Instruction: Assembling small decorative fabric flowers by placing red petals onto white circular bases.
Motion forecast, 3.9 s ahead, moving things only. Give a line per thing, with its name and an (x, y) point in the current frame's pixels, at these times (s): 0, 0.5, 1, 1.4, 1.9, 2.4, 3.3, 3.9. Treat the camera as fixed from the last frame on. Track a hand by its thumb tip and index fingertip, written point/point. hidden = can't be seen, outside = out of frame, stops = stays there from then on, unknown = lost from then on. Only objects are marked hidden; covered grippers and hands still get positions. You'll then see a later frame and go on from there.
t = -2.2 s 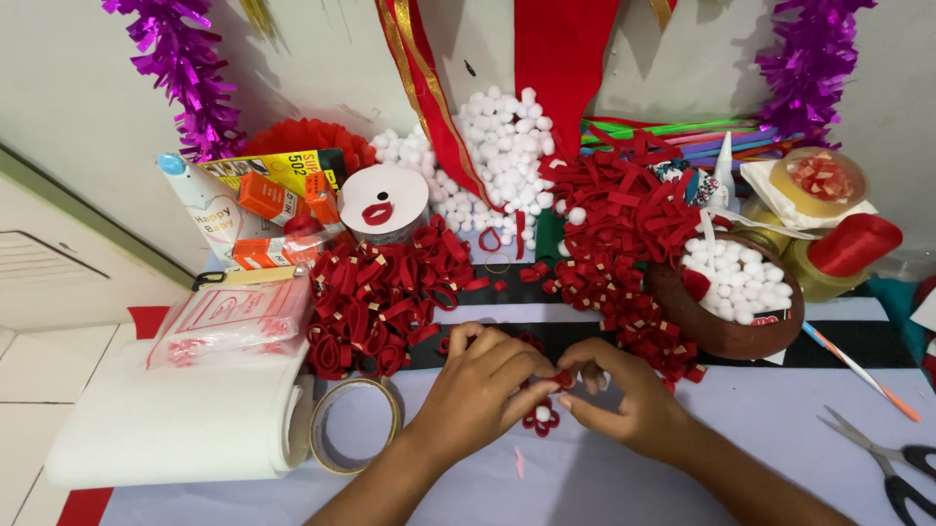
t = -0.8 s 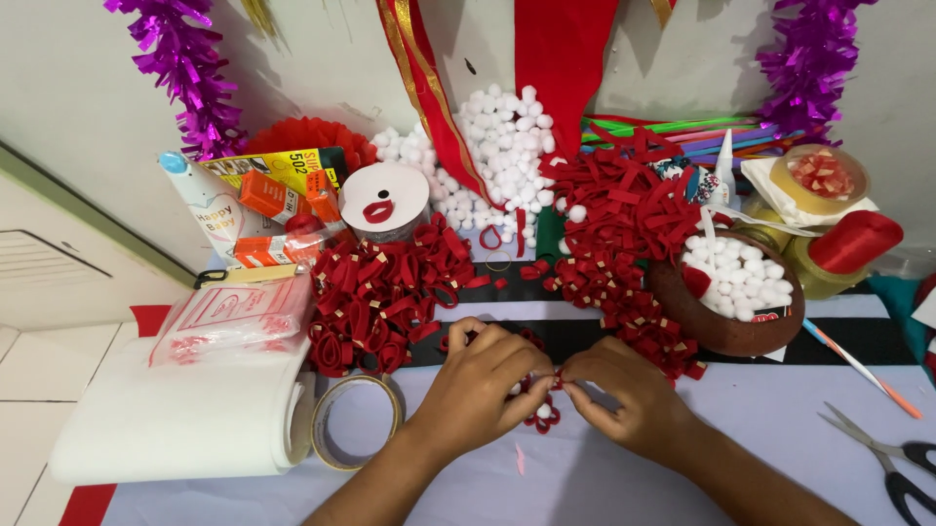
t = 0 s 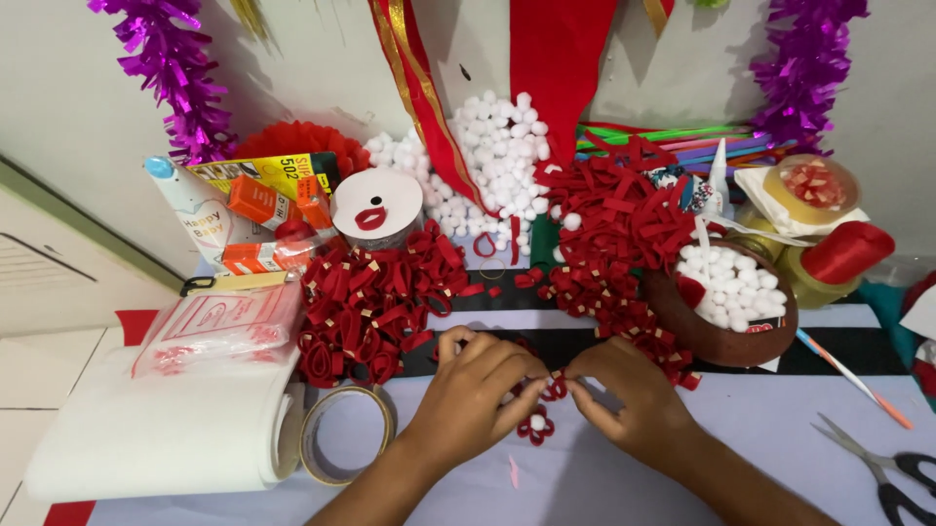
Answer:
red felt loop petal: (559, 377) (574, 370) (569, 399) stops
left hand: (543, 378)/(540, 379) (536, 373)/(547, 360) (529, 368)/(539, 358) stops
right hand: (570, 383)/(567, 380) (585, 378)/(582, 372) (585, 408)/(586, 413) (579, 391)/(585, 407) (583, 385)/(562, 380) (597, 359)/(573, 345) (599, 341)/(593, 320) (598, 343)/(596, 334)

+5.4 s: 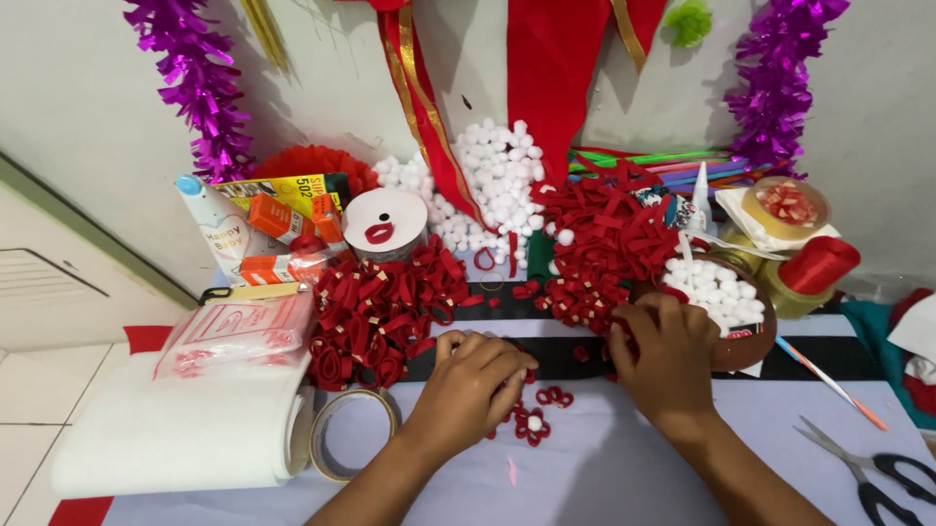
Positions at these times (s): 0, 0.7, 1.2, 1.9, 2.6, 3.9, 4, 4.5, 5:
red felt loop petal: (581, 354) (581, 354) (581, 354) (582, 357) (555, 383) (546, 394) (545, 394) (554, 389) (559, 395)
left hand: (522, 369)/(533, 365) (522, 366)/(534, 362) (522, 369)/(533, 362) (522, 373)/(534, 368) (545, 401)/(559, 368) (549, 399)/(542, 393) (550, 397)/(542, 393) (545, 390)/(543, 385) (555, 409)/(542, 400)
right hand: (619, 328)/(619, 314) (610, 333)/(620, 311) (602, 338)/(615, 323) (585, 366)/(587, 354) (565, 395)/(568, 402) (558, 394)/(555, 389) (558, 393)/(557, 390) (583, 379)/(562, 388) (565, 391)/(559, 389)

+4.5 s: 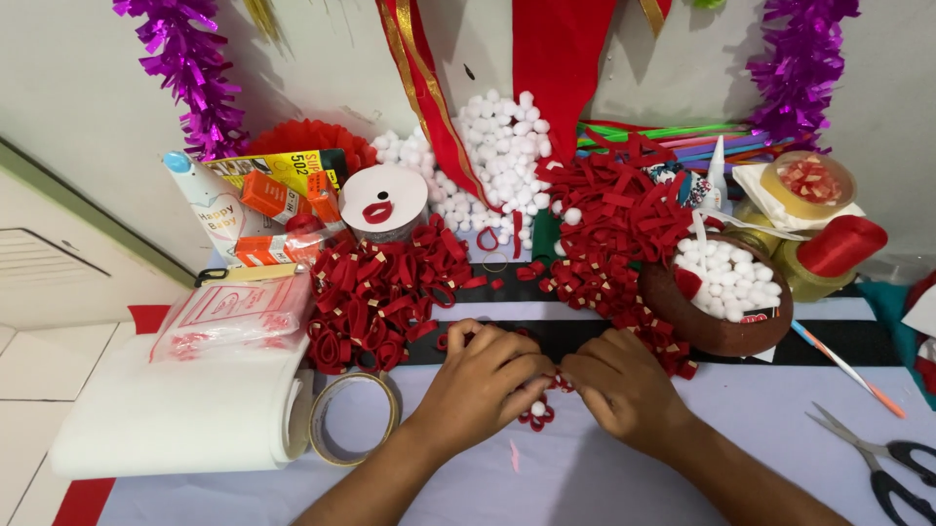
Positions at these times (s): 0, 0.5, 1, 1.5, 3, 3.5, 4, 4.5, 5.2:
red felt loop petal: (557, 377) (563, 382) (561, 386) (565, 383) (553, 385) (565, 404) stops
left hand: (547, 376)/(546, 371) (558, 396)/(545, 387) (556, 391)/(547, 380) (559, 392)/(554, 380) (548, 378)/(547, 378) (546, 382)/(538, 386) (546, 382)/(541, 380) (545, 384)/(522, 389) (538, 370)/(530, 367)
right hand: (588, 365)/(565, 374) (568, 376)/(562, 375) (559, 389)/(549, 377) (557, 389)/(557, 379) (563, 392)/(562, 394) (576, 409)/(577, 413) (579, 392)/(580, 384) (575, 393)/(572, 373) (566, 388)/(572, 371)

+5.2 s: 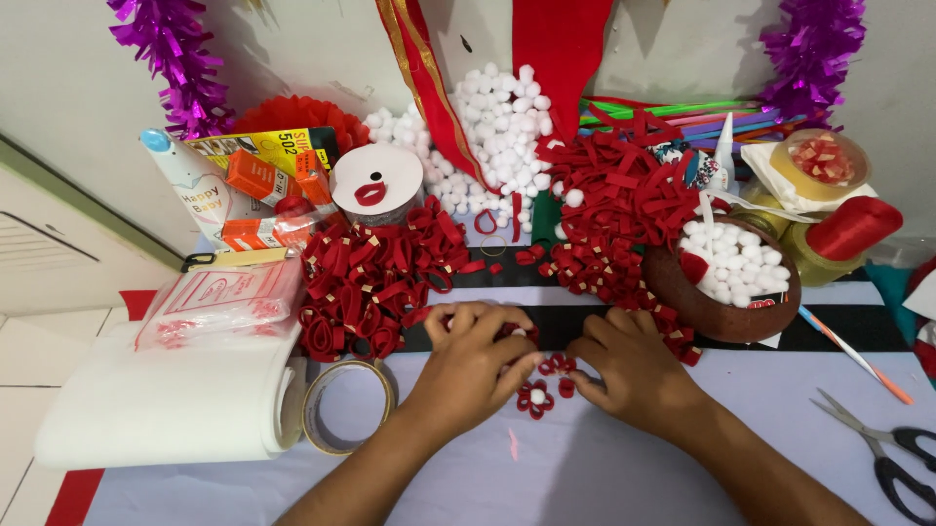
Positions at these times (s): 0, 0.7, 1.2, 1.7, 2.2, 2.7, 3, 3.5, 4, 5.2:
red felt loop petal: hidden hidden hidden hidden hidden hidden (623, 307) (564, 356) (566, 367) (566, 365)
left hand: (540, 358)/(531, 355) (555, 382)/(553, 371) (553, 378)/(549, 367) (544, 362)/(540, 351) (545, 364)/(540, 361) (543, 362)/(540, 357) (544, 362)/(541, 357) (557, 374)/(558, 346) (553, 370)/(543, 375) (558, 379)/(559, 368)
right hand: (568, 375)/(574, 358) (573, 389)/(574, 378) (573, 388)/(576, 388) (602, 334)/(599, 334) (613, 328)/(614, 317) (636, 315)/(642, 298) (620, 313)/(629, 294) (568, 360)/(567, 348) (575, 367)/(564, 355) (569, 372)/(564, 368)

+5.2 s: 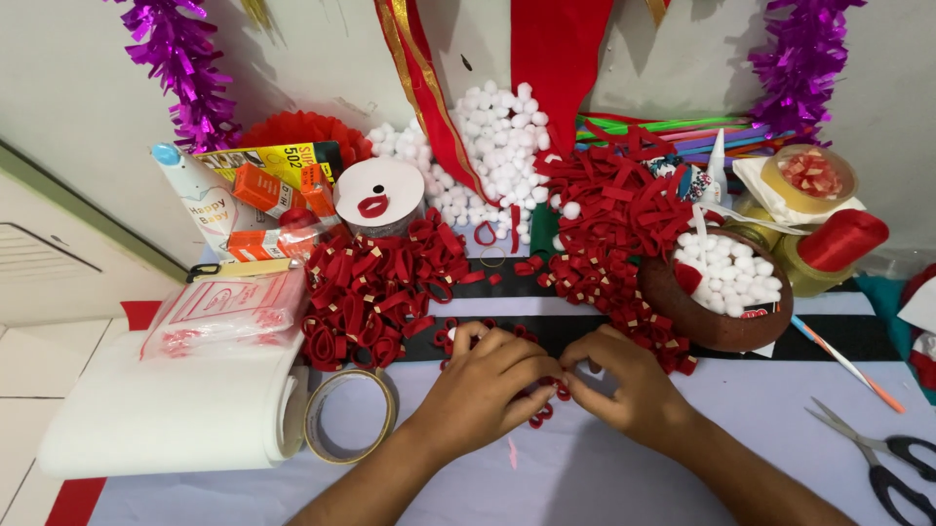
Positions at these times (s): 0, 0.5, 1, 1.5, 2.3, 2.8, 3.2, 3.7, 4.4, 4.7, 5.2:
red felt loop petal: (563, 393) (563, 393) (563, 393) (563, 393) (563, 393) (563, 393) (563, 393) (563, 393) (571, 393) (569, 398) (566, 413)
left hand: (555, 386)/(556, 375) (557, 385)/(556, 377) (556, 382)/(551, 370) (556, 384)/(553, 371) (551, 383)/(545, 382) (539, 371)/(535, 368) (540, 370)/(532, 367) (540, 376)/(534, 376) (551, 386)/(544, 385) (562, 399)/(551, 398) (543, 370)/(537, 366)
right hand: (566, 380)/(562, 376) (564, 374)/(563, 374) (568, 371)/(569, 373) (567, 366)/(567, 372) (570, 367)/(567, 372) (567, 390)/(564, 382) (566, 376)/(563, 380) (575, 378)/(570, 377) (582, 400)/(584, 405) (584, 401)/(590, 407) (580, 395)/(580, 404)

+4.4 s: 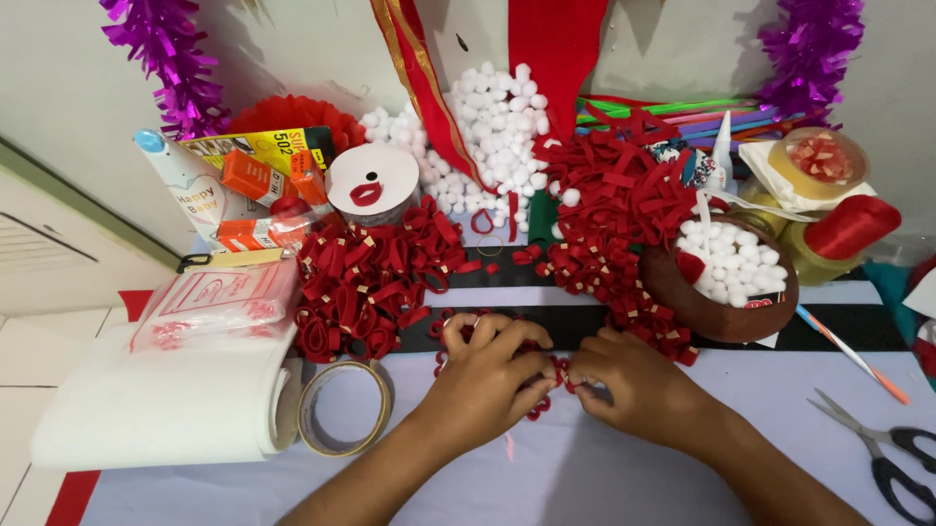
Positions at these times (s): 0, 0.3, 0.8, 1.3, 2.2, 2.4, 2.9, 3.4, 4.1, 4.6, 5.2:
red felt loop petal: (570, 384) (569, 389) (565, 404) (562, 405) (554, 388) (553, 389) (569, 379) (566, 382) stops
left hand: (550, 377)/(543, 377) (562, 391)/(551, 390) (542, 361)/(536, 357) (533, 356)/(530, 358) (531, 355)/(525, 350) (534, 355)/(525, 352) (535, 363)/(529, 360) (538, 367)/(518, 374) (537, 362)/(525, 355) (544, 375)/(548, 359) (541, 367)/(533, 354)
right hand: (582, 391)/(584, 396) (584, 392)/(590, 397) (580, 386)/(580, 394) (570, 412)/(574, 410) (559, 383)/(564, 392) (558, 384)/(557, 391) (585, 392)/(592, 388) (574, 389)/(584, 393) (582, 359)/(572, 347) (570, 369)/(566, 364) (559, 399)/(551, 379)

